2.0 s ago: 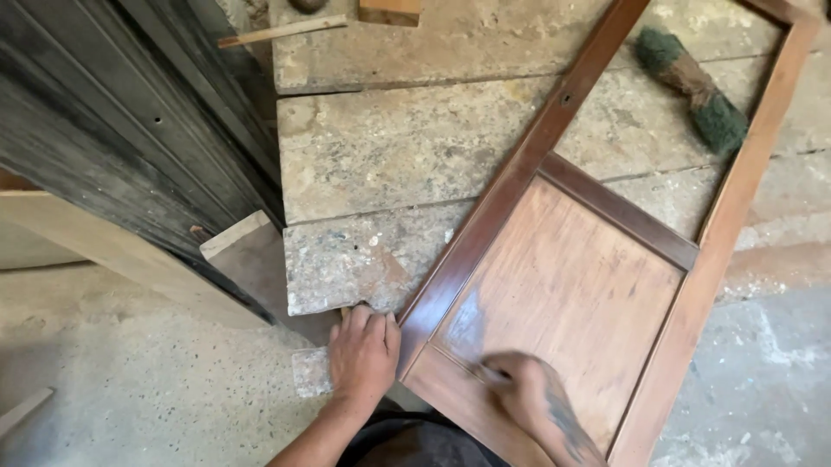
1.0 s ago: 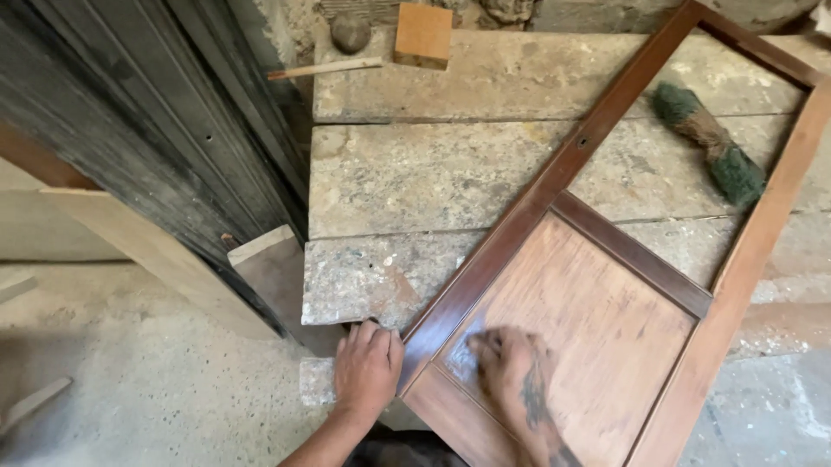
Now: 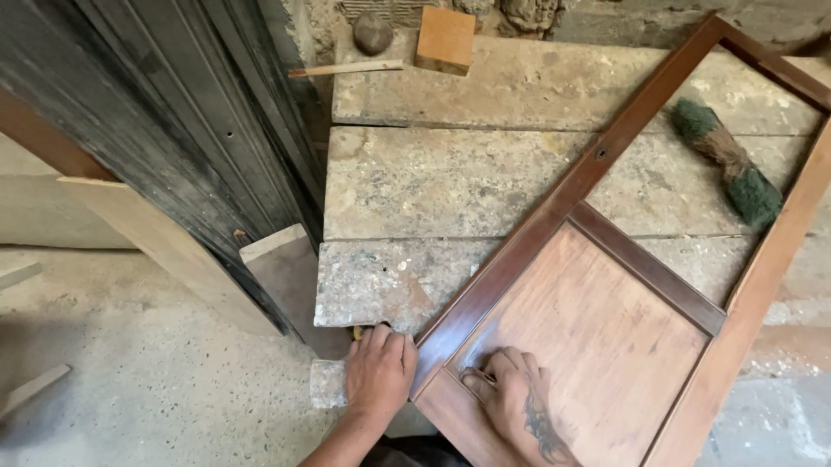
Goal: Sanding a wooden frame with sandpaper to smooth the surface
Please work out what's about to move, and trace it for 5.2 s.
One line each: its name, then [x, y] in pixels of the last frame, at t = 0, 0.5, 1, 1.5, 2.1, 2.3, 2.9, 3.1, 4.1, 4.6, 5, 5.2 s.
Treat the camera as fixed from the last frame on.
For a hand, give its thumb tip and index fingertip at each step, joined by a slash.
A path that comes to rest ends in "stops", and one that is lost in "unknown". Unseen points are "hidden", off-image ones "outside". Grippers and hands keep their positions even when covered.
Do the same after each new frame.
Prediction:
folded piece of sandpaper: [478, 376] [481, 388] [452, 397] [499, 434] [539, 466] outside outside outside [525, 353] [534, 410] [522, 401] [477, 358]
left hand: [408, 341]/[398, 354] [430, 375]/[423, 379] [452, 397]/[454, 406] [506, 431]/[487, 433] outside/[516, 464] outside outside outside [422, 329]/[408, 338] [415, 329]/[404, 341] stops
right hand: [467, 369]/[486, 372] [472, 393]/[484, 375] [459, 406]/[476, 385] [512, 436]/[511, 403] [573, 458]/[562, 424] [564, 466]/[553, 432] outside/[526, 463] outside/[503, 452] [513, 378]/[490, 359] [520, 415]/[506, 398] [542, 408]/[505, 389] [484, 402]/[456, 379]

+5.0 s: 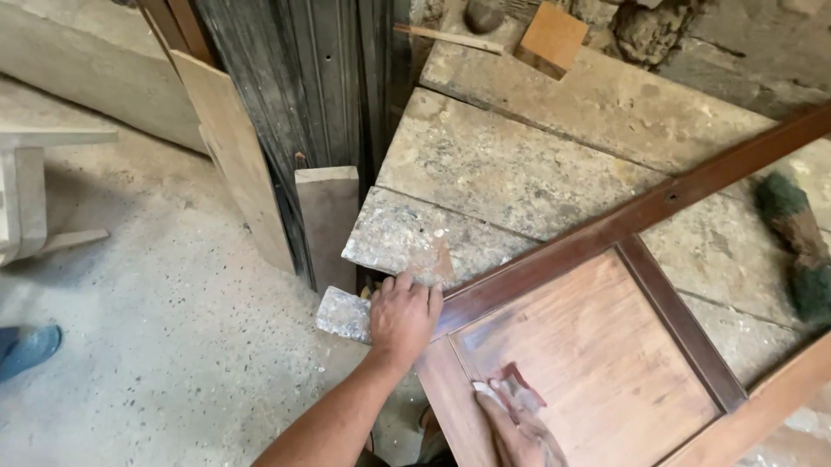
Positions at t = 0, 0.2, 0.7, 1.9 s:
folded piece of sandpaper: [515, 390] [488, 332] [507, 361] [520, 376]
right hand: [532, 404]/[502, 373] [480, 374]/[461, 343] [483, 391]/[470, 358] [496, 398]/[483, 369]

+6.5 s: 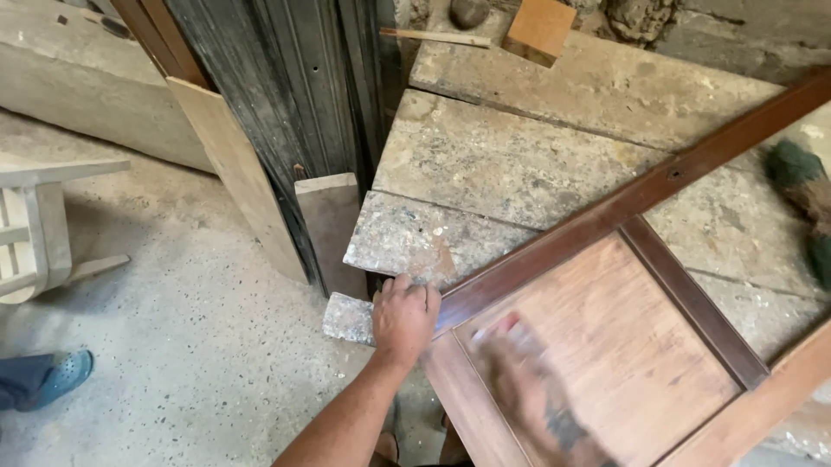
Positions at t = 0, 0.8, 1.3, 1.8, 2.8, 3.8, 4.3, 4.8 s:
folded piece of sandpaper: [506, 332] [510, 315] [544, 301] [504, 318] [494, 316] [589, 269] [573, 286] [523, 358]
right hand: [493, 347]/[479, 341] [499, 345]/[474, 323] [511, 321]/[512, 305] [485, 339]/[475, 320] [479, 338]/[474, 320] [551, 291]/[547, 276] [534, 306]/[532, 287] [494, 389]/[488, 362]

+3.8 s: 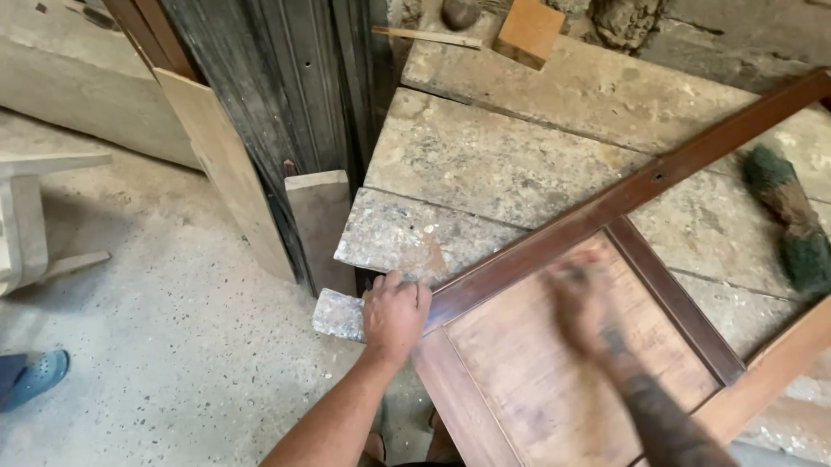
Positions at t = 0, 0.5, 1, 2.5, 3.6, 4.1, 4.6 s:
folded piece of sandpaper: [579, 267] [564, 284] [515, 355] [485, 346] [523, 284] [540, 282] [507, 296]
left hand: [425, 284]/[412, 299] [424, 282]/[413, 300] [424, 282]/[413, 297] [416, 273]/[410, 291] stops
right hand: [542, 289]/[538, 275] [525, 303]/[523, 285] [485, 385]/[479, 358] [472, 361]/[461, 337] [534, 306]/[518, 281] [522, 291]/[516, 282] [521, 294]/[499, 287]

